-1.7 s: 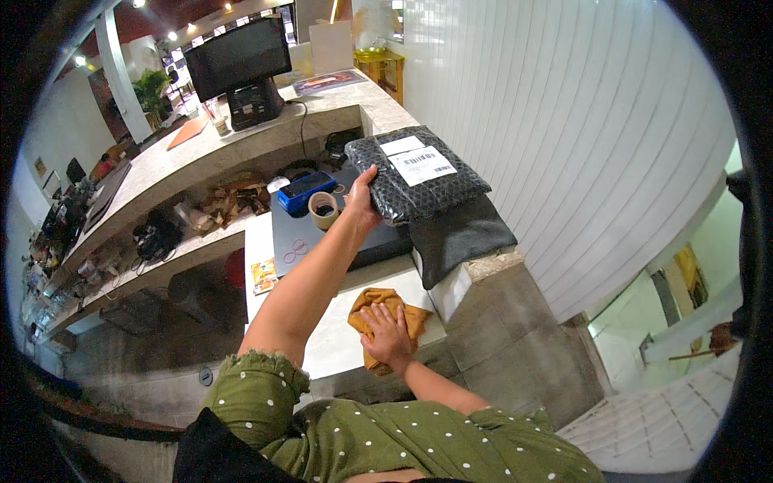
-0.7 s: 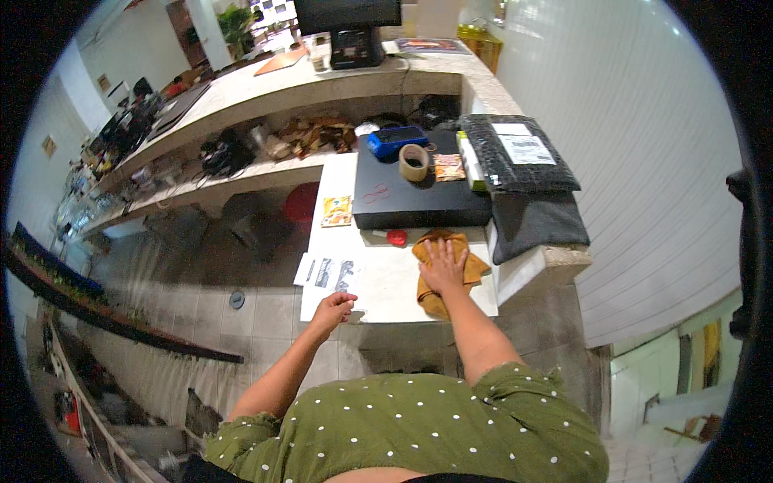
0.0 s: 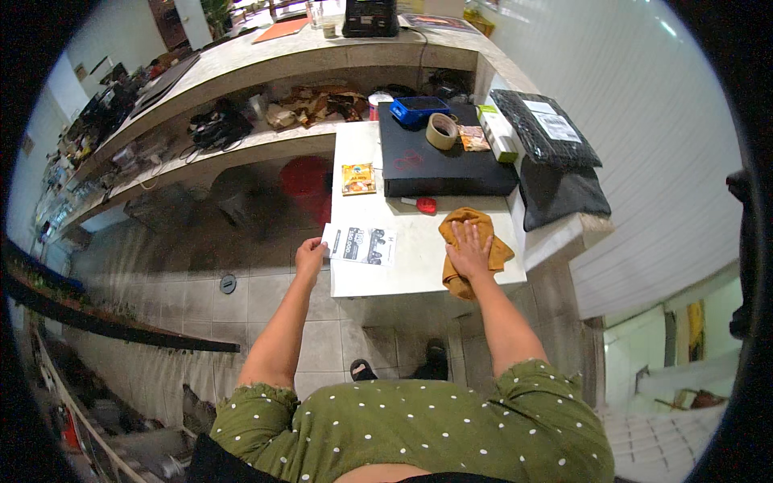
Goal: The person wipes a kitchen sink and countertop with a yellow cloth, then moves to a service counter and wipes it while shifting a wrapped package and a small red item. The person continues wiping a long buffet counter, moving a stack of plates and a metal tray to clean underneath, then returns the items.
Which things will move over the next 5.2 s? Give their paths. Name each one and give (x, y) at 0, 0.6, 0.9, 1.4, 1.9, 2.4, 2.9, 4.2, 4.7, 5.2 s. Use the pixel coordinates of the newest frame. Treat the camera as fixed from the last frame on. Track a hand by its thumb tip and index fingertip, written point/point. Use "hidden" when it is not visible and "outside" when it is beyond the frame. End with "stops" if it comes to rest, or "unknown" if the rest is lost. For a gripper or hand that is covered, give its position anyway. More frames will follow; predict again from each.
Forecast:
orange-yellow cloth: (472, 250) (464, 247) (463, 241) (461, 241) (458, 245) (455, 251) (451, 248) (480, 259) (466, 252) (456, 242)
white printed leaflet: (359, 246) (369, 216) (388, 189) stops
small red-capped item: (424, 205) (424, 205) (424, 205) (424, 206) (434, 197) hidden hidden (499, 202) stops
left hand: (323, 243)/(319, 238) (327, 237)/(326, 237) (335, 231)/(323, 227) (406, 212)/(407, 206) (425, 205)/(420, 197) (497, 199)/(497, 196) (494, 211)/(498, 196) (344, 197)/(322, 190) (348, 190)/(326, 185) (334, 221)/(319, 215)
right hand: (448, 247)/(456, 223) (440, 244)/(445, 220) (439, 236)/(444, 212) (437, 236)/(442, 212) (433, 249)/(436, 226) (423, 247)/(429, 227) (422, 246)/(427, 223) (458, 256)/(470, 232) (440, 247)/(451, 223) (433, 233)/(440, 216)

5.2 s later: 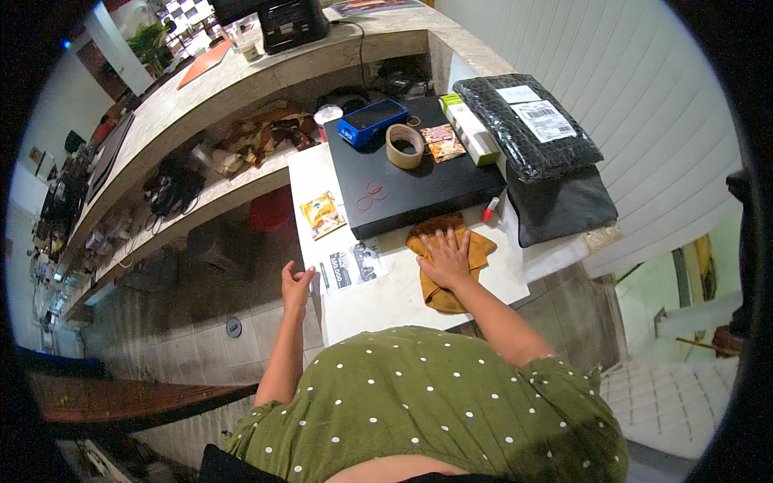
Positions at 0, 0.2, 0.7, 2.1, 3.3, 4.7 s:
orange-yellow cloth: (448, 261) (450, 261) (423, 280) (443, 263) (447, 266) (495, 275)
white printed leaflet: (349, 267) (342, 277) (331, 270) (333, 262) stops
left hand: (312, 269)/(295, 262) (311, 275)/(307, 271) (299, 272)/(299, 272) (306, 284)/(292, 284) (315, 280)/(300, 275) (309, 303)/(298, 292)
right hand: (420, 259)/(424, 235) (421, 259)/(424, 233) (398, 298)/(389, 270) (419, 270)/(414, 243) (423, 277)/(420, 251) (478, 271)/(481, 248)

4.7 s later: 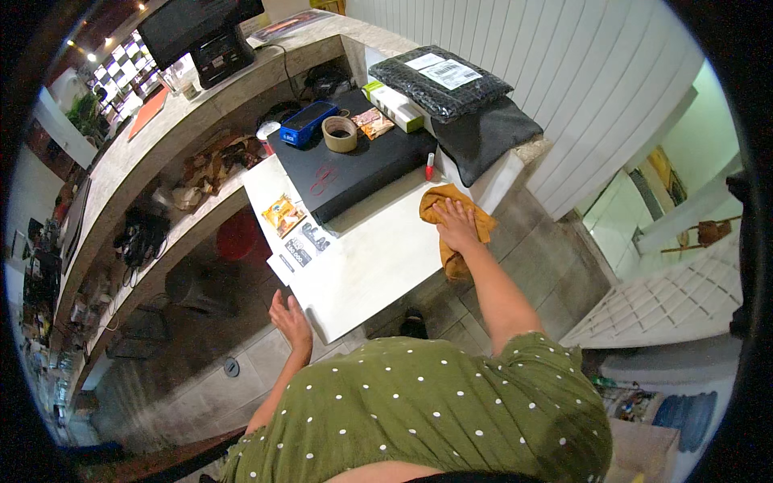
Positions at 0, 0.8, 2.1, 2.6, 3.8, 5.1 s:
orange-yellow cloth: (457, 226) (443, 223) (455, 214) (468, 297) (488, 329) (643, 202)
black bubble-wrapped package: (440, 82) (440, 82) (393, 262) (405, 245) (454, 249) (454, 249)
left hand: (292, 300)/(279, 294) (386, 119)/(387, 126) (351, 264)/(363, 265) (374, 247)/(370, 248) (450, 324)/(483, 311) (637, 196)/(643, 187)
right hand: (440, 227)/(436, 206) (425, 238)/(419, 215) (440, 236)/(433, 218) (476, 288)/(469, 271) (512, 317)/(493, 294) (652, 200)/(646, 188)

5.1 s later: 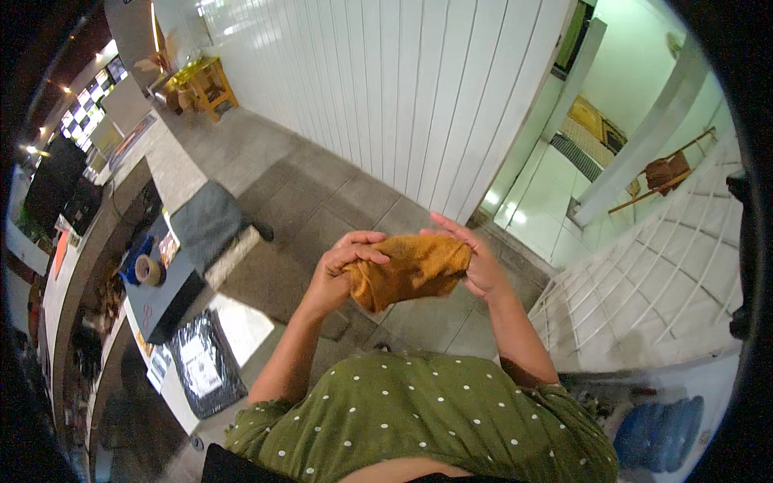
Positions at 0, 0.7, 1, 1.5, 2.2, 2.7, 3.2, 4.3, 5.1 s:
orange-yellow cloth: (407, 269) (433, 164) (421, 126) (367, 86) (371, 58) (393, 66) (325, 134) (178, 226) (128, 253)
left hand: (375, 274)/(382, 254) (394, 153)/(421, 157) (396, 115)/(404, 125) (357, 85)/(361, 89) (360, 54)/(366, 60) (387, 61)/(393, 69) (325, 124)/(332, 136) (181, 216)/(186, 223) (132, 247)/(134, 253)
right hand: (449, 246)/(431, 230) (461, 138)/(441, 141) (447, 114)/(429, 115) (404, 73)/(384, 78) (393, 55)/(388, 56) (409, 66)/(409, 69) (320, 144)/(332, 147) (170, 240)/(175, 245) (118, 262)/(122, 269)

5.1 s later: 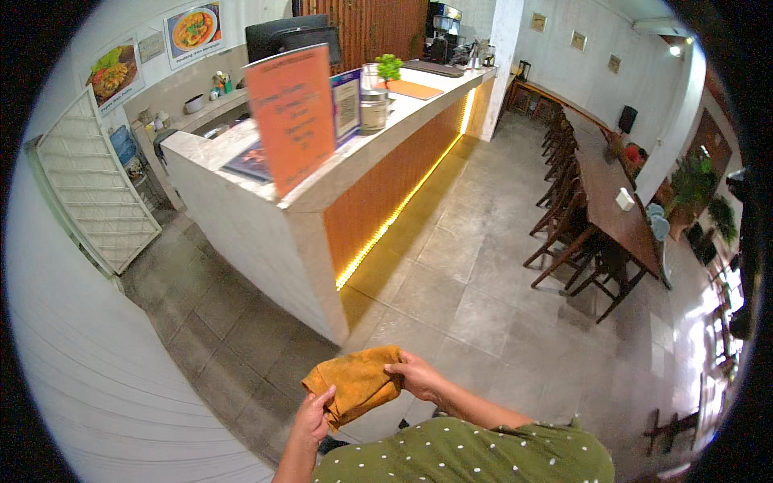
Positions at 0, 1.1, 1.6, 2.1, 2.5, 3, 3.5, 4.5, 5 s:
orange-yellow cloth: (355, 383) (493, 216) (507, 181) (505, 134) (492, 124) (495, 103) (503, 94) (519, 89) (525, 86)
left hand: (332, 388)/(336, 379) (485, 213)/(481, 209) (500, 174)/(496, 174) (501, 128)/(496, 129) (486, 119)/(481, 122) (490, 97)/(488, 99) (500, 89)/(496, 90) (514, 86)/(513, 87) (520, 85)/(518, 86)
right hand: (383, 364)/(378, 353) (515, 200)/(500, 203) (525, 177)/(516, 177) (518, 131)/(510, 131) (502, 119)/(495, 121) (507, 102)/(500, 104) (512, 93)/(508, 94) (526, 89)/(522, 91) (530, 84)/(526, 85)

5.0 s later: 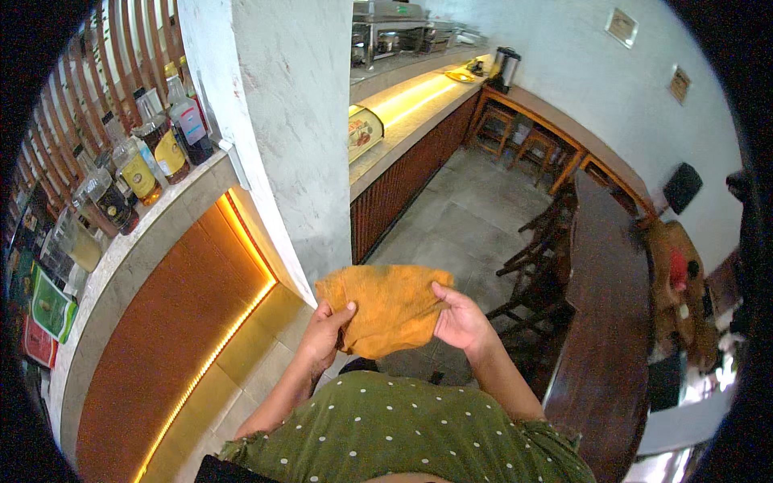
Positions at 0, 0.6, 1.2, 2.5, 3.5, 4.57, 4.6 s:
orange-yellow cloth: (385, 308) (424, 192) (442, 133) (417, 77) (409, 115) (380, 131) (379, 132)
left hand: (353, 304)/(355, 294) (393, 197)/(390, 200) (424, 124)/(439, 126) (408, 74)/(397, 78) (409, 115)/(401, 121) (428, 219)/(423, 226) (425, 218)/(420, 225)
right hand: (434, 286)/(409, 284) (444, 164)/(428, 170) (448, 142)/(436, 136) (426, 76)/(411, 74) (410, 107)/(403, 103) (376, 130)/(371, 127) (375, 132)/(368, 127)

